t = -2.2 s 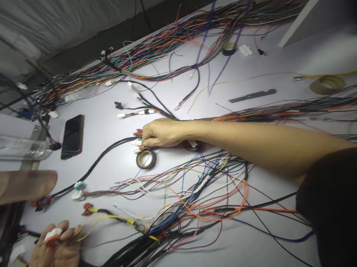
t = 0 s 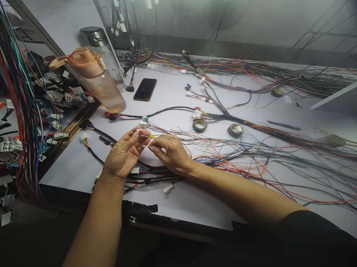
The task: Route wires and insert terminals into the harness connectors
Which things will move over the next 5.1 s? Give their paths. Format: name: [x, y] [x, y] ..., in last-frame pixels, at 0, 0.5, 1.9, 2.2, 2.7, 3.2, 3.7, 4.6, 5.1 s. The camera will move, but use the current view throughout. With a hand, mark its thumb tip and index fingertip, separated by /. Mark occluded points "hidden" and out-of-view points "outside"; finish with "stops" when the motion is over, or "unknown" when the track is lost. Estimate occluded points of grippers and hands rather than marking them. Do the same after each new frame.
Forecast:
white and orange connector: [143, 133] [141, 133] [139, 132] [138, 131] [137, 133] [136, 133] [135, 132] [133, 135] [131, 132]
white wire with metal terminal: [147, 145] [145, 146] [140, 158] [140, 156] [141, 154] [141, 155] [141, 155] [141, 153] [132, 166]
left hand: [139, 134]/[141, 129] [140, 135]/[140, 127] [137, 137]/[135, 127] [134, 136]/[135, 126] [134, 134]/[134, 129] [134, 136]/[131, 128] [135, 139]/[128, 126] [129, 137]/[130, 131] [130, 133]/[128, 127]
right hand: [150, 147]/[152, 150] [149, 148]/[151, 151] [146, 154]/[148, 157] [147, 153]/[148, 156] [147, 152]/[149, 155] [147, 152]/[149, 154] [147, 153]/[149, 154] [148, 152]/[150, 154] [138, 167]/[141, 168]

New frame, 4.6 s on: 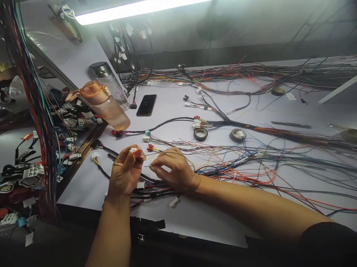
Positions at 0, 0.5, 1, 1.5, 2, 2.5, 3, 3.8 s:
white wire with metal terminal: [147, 166] [139, 181] [135, 207] [137, 178] [171, 145] [162, 151] [161, 147] [177, 148]
right hand: [151, 167]/[153, 168] [142, 182]/[146, 183] [137, 206]/[139, 201] [142, 180]/[143, 178] [177, 151]/[174, 149] [168, 153]/[171, 154] [166, 149]/[169, 151] [183, 153]/[183, 154]

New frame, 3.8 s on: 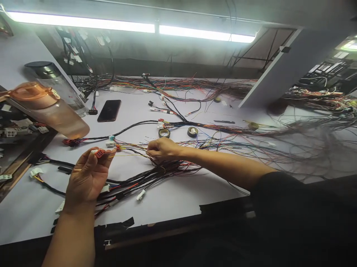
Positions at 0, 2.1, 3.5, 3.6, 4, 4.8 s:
white and orange connector: [99, 154] [94, 153] [101, 154] [102, 154] [104, 155] [108, 156]
white wire with metal terminal: [143, 150] [177, 125] [126, 162] stops
left hand: [96, 155]/[96, 150] [92, 153]/[94, 153] [98, 155]/[98, 151] [98, 155]/[98, 151] [100, 156]/[100, 151] [106, 158]/[104, 152]
right hand: [149, 153]/[149, 154] [181, 129]/[180, 131] [138, 164]/[137, 163] [139, 164]/[136, 163] [137, 164]/[135, 163] [136, 165]/[135, 165]

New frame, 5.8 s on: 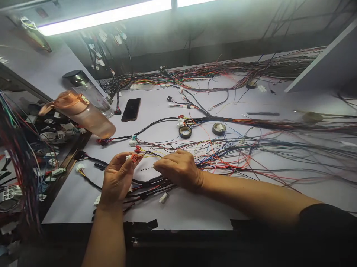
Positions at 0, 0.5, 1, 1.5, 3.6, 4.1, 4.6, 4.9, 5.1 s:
white and orange connector: [133, 158] [128, 156] [135, 157] [134, 157] hidden hidden [133, 143] [136, 144] [139, 143]
white wire with metal terminal: [148, 168] hidden hidden hidden hidden hidden [154, 158] [150, 144] [158, 149]
thin dark wire with metal terminal: [150, 153] [146, 156] [146, 157] [151, 147] hidden hidden hidden hidden [150, 142]
left hand: [131, 160]/[130, 155] [127, 157]/[127, 153] [140, 162]/[134, 156] [139, 158]/[132, 153] unknown
right hand: [156, 166]/[157, 167] [155, 157]/[156, 159] [151, 162]/[152, 164] [167, 156]/[166, 159] [154, 166]/[151, 164] [150, 169]/[149, 165] [154, 161]/[158, 162] [156, 145]/[159, 150] [155, 139]/[156, 144]

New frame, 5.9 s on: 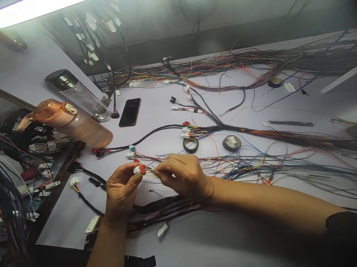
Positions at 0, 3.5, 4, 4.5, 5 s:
thin dark wire with metal terminal: [151, 170] hidden hidden [154, 162] [153, 162]
right hand: [157, 171]/[159, 173] [194, 128]/[198, 133] [197, 128]/[198, 135] [192, 135]/[192, 134] [193, 131]/[197, 135]

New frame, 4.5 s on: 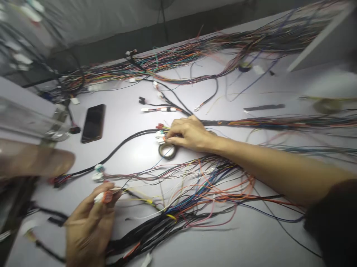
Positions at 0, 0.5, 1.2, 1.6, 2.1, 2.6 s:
white and orange connector: [104, 198] [98, 198] [96, 198] [94, 197] stops
thin dark wire with metal terminal: [122, 187] [118, 188] [118, 186] [114, 187] [115, 185] [116, 185]
left hand: [101, 200]/[102, 191] [97, 200]/[99, 189] [95, 200]/[94, 187] [93, 197]/[92, 188] [94, 192]/[93, 187] [91, 200]/[95, 185]

